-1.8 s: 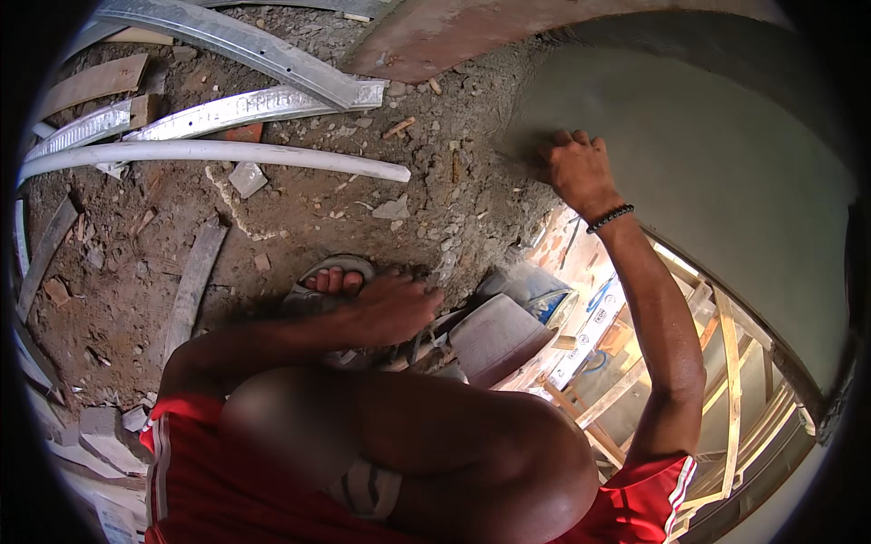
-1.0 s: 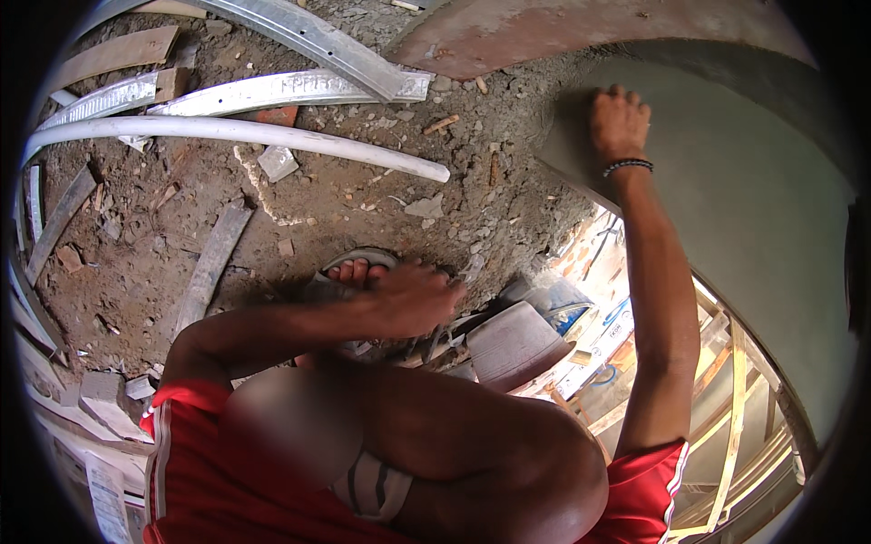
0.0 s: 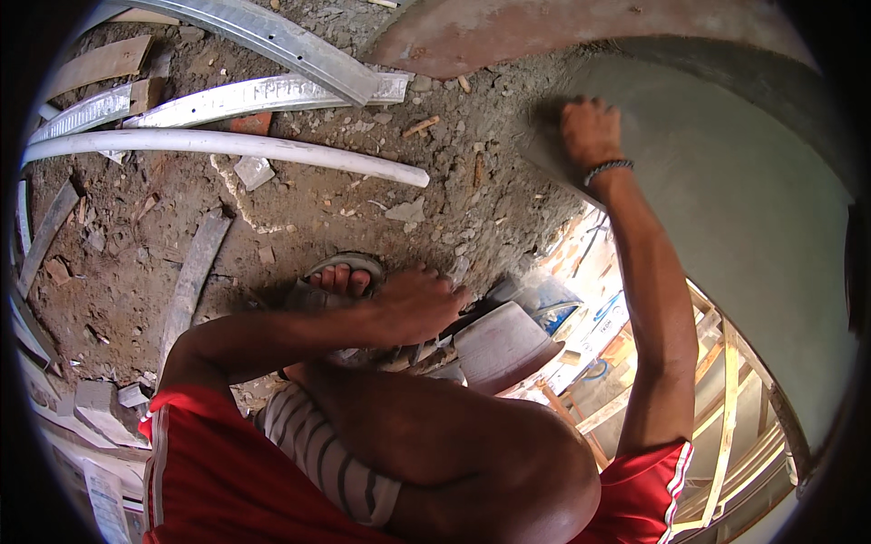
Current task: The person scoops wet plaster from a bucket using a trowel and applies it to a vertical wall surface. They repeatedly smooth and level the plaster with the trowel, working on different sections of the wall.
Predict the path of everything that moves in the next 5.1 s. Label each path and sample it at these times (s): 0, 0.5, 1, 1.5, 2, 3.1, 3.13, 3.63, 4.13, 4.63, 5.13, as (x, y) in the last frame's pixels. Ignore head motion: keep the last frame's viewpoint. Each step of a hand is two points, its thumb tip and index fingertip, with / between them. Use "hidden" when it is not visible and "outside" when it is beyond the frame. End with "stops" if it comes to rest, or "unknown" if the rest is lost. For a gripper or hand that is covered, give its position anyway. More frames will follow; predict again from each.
small plastering trowel with wooden block handle: (561, 125) (570, 171) (712, 149) (753, 162) hidden (497, 366) (493, 364) (471, 360) (456, 343) stops
left hand: (448, 318)/(449, 298) (456, 323)/(456, 302) (449, 324)/(451, 304) (449, 327)/(451, 309) (451, 326)/(454, 310) (421, 312)/(435, 289) (418, 312)/(431, 288) (433, 308)/(445, 289) (431, 296)/(444, 281) (424, 306)/(437, 284) (419, 310)/(431, 288)
right hand: (567, 114)/(571, 114) (573, 175)/(579, 170) (723, 179)/(732, 140) (747, 180)/(757, 164) (784, 191)/(782, 196) (498, 368)/(498, 352) (494, 365)/(494, 350) (475, 356)/(475, 344) (463, 340)/(460, 329) (461, 335)/(459, 324) (459, 335)/(455, 324)

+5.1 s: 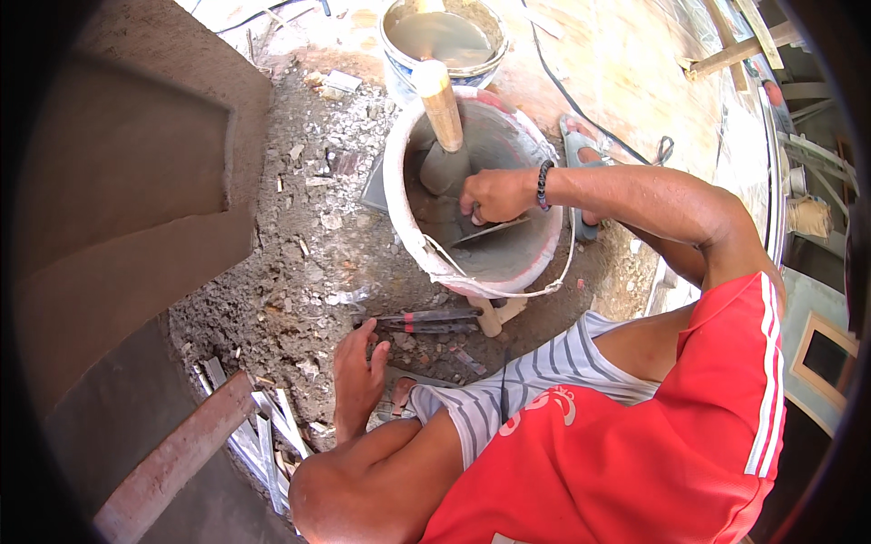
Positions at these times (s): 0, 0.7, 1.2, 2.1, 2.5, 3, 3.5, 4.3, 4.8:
small plastering trowel with wooden block handle: (490, 224) (376, 287) (216, 274) (187, 231) (199, 295) (134, 331) (125, 334) (116, 307) (167, 284)
left hand: (384, 346)/(373, 322) (396, 340)/(380, 315) (384, 363)/(373, 345) (377, 366)/(365, 355) (378, 372)/(365, 363) (375, 369)/(362, 361) stops
right hand: (477, 217)/(469, 213) (380, 283)/(331, 245) (240, 273)/(201, 279) (201, 240)/(176, 221) (209, 307)/(177, 276) (121, 339)/(123, 329) (124, 340)/(118, 331) (127, 311)/(116, 297) (163, 292)/(151, 274)

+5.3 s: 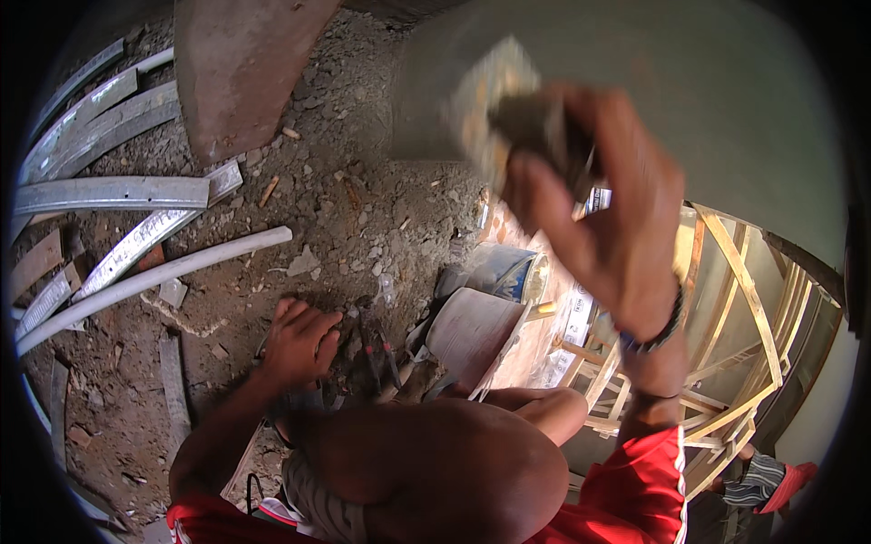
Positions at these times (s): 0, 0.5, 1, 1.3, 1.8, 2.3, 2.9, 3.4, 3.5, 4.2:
small plastering trowel with wooden block handle: (514, 122) (564, 190) (577, 190) (561, 193) (512, 171) (592, 189) (649, 205) (746, 238) (695, 219) (464, 270)
left hand: (330, 338)/(335, 320) (329, 338)/(334, 320) (331, 337)/(335, 319) (326, 337)/(330, 319) (321, 331)/(325, 318) (322, 332)/(327, 318) (321, 333)/(326, 318) (323, 332)/(327, 318) (327, 332)/(331, 319) (446, 264)/(454, 230)
right hand: (534, 169)/(551, 123) (569, 197)/(592, 201) (589, 193)/(602, 196) (571, 189)/(569, 192) (510, 167)/(517, 164) (591, 180)/(602, 178) (656, 197)/(656, 197) (750, 236)/(749, 228) (703, 214)/(702, 208) (474, 270)/(457, 242)

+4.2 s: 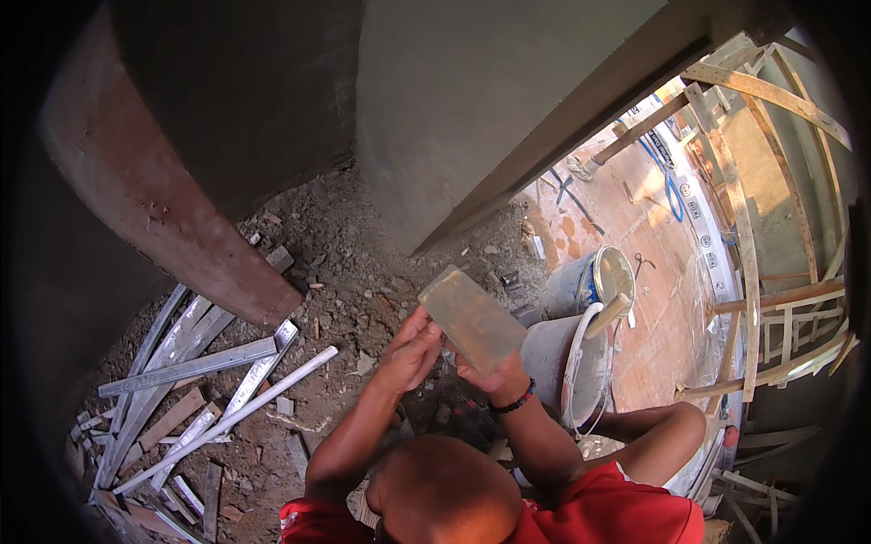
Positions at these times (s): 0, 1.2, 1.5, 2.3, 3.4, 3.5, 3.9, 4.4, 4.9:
small plastering trowel with wooden block handle: (472, 320) (425, 198) (397, 176) (461, 138) (574, 74) outside outside (392, 174) (397, 166)
left hand: (435, 326)/(449, 292) (420, 192)/(403, 176) (406, 173)/(392, 163) (456, 150)/(434, 134) (544, 74)/(504, 42) (524, 36)/(482, 14) outside (394, 163)/(380, 159) (407, 156)/(389, 148)
right hand: (487, 314)/(461, 299) (436, 339)/(428, 340) (437, 338)/(429, 339) (433, 341)/(426, 339) (416, 343)/(409, 342) (417, 344)/(410, 343) (413, 348)/(406, 344) (416, 352)/(408, 350) (422, 346)/(414, 343)

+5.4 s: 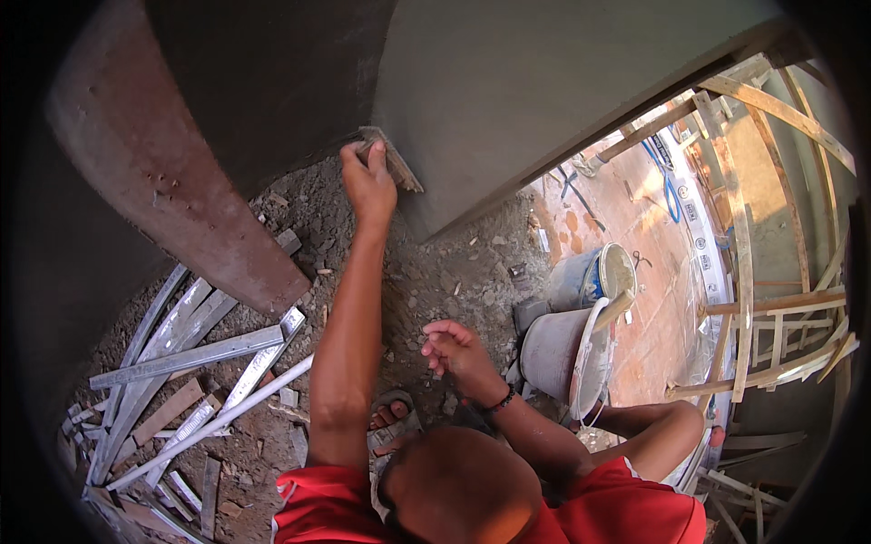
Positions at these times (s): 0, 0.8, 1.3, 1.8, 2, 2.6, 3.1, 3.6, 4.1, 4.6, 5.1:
small plastering trowel with wooden block handle: (389, 158) (489, 267) (509, 211) (527, 195) (517, 179) (536, 168) (658, 76) (733, 49) (772, 50) (777, 77) (771, 84)
left hand: (385, 145)/(372, 145) (411, 304)/(402, 286) (413, 345)/(406, 330) (410, 347)/(405, 332) (411, 348)/(407, 333) (415, 345)/(411, 330) (418, 341)/(416, 328) (423, 334)/(421, 323) (433, 331)/(430, 321) stops
right hand: (434, 334)/(425, 331) (486, 282)/(488, 262) (497, 208)/(506, 207) (517, 192)/(522, 193) (507, 193)/(526, 185) (521, 171)/(538, 158) (639, 89)/(652, 81) (718, 57)/(722, 55) (750, 68)/(768, 63) (757, 82)/(767, 73) (754, 90)/(762, 81)

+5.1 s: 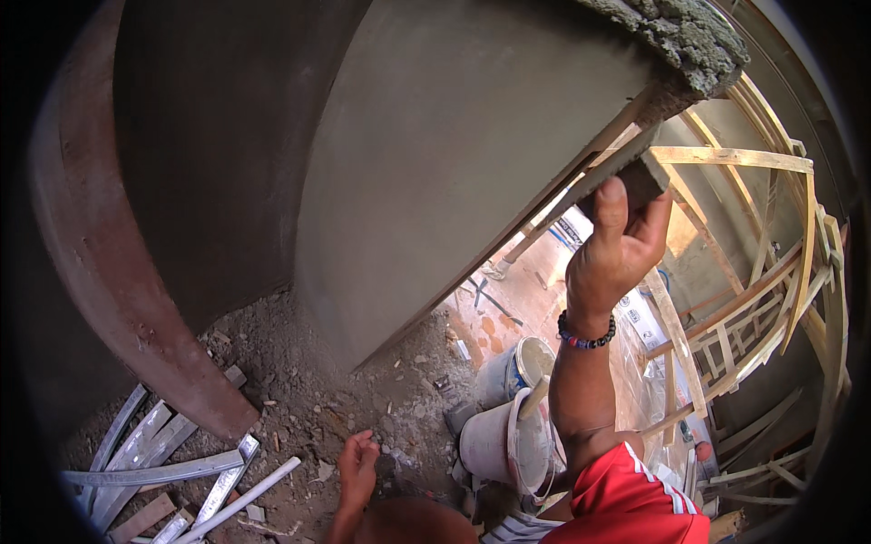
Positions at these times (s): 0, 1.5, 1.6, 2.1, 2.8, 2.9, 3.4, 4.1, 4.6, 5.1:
small plastering trowel with wooden block handle: (615, 177) (384, 326) (361, 317) (363, 312) (365, 289) (405, 277) (444, 246) (406, 227) (515, 205) (535, 123)
left hand: (374, 445)/(372, 433) (376, 327)/(360, 310) (363, 308)/(346, 295) (367, 304)/(347, 290) (367, 278)/(346, 268) (399, 291)/(374, 271) (419, 256)/(399, 239) (400, 219)/(381, 206) (493, 188)/(462, 171) (509, 120)/(475, 107)
right hand: (596, 193)/(608, 176) (384, 446)/(375, 447) (389, 441)/(380, 442) (391, 446)/(383, 445) (386, 443)/(378, 440) (384, 445)/(377, 442) (378, 445)/(369, 442) (362, 442)/(354, 439) stops

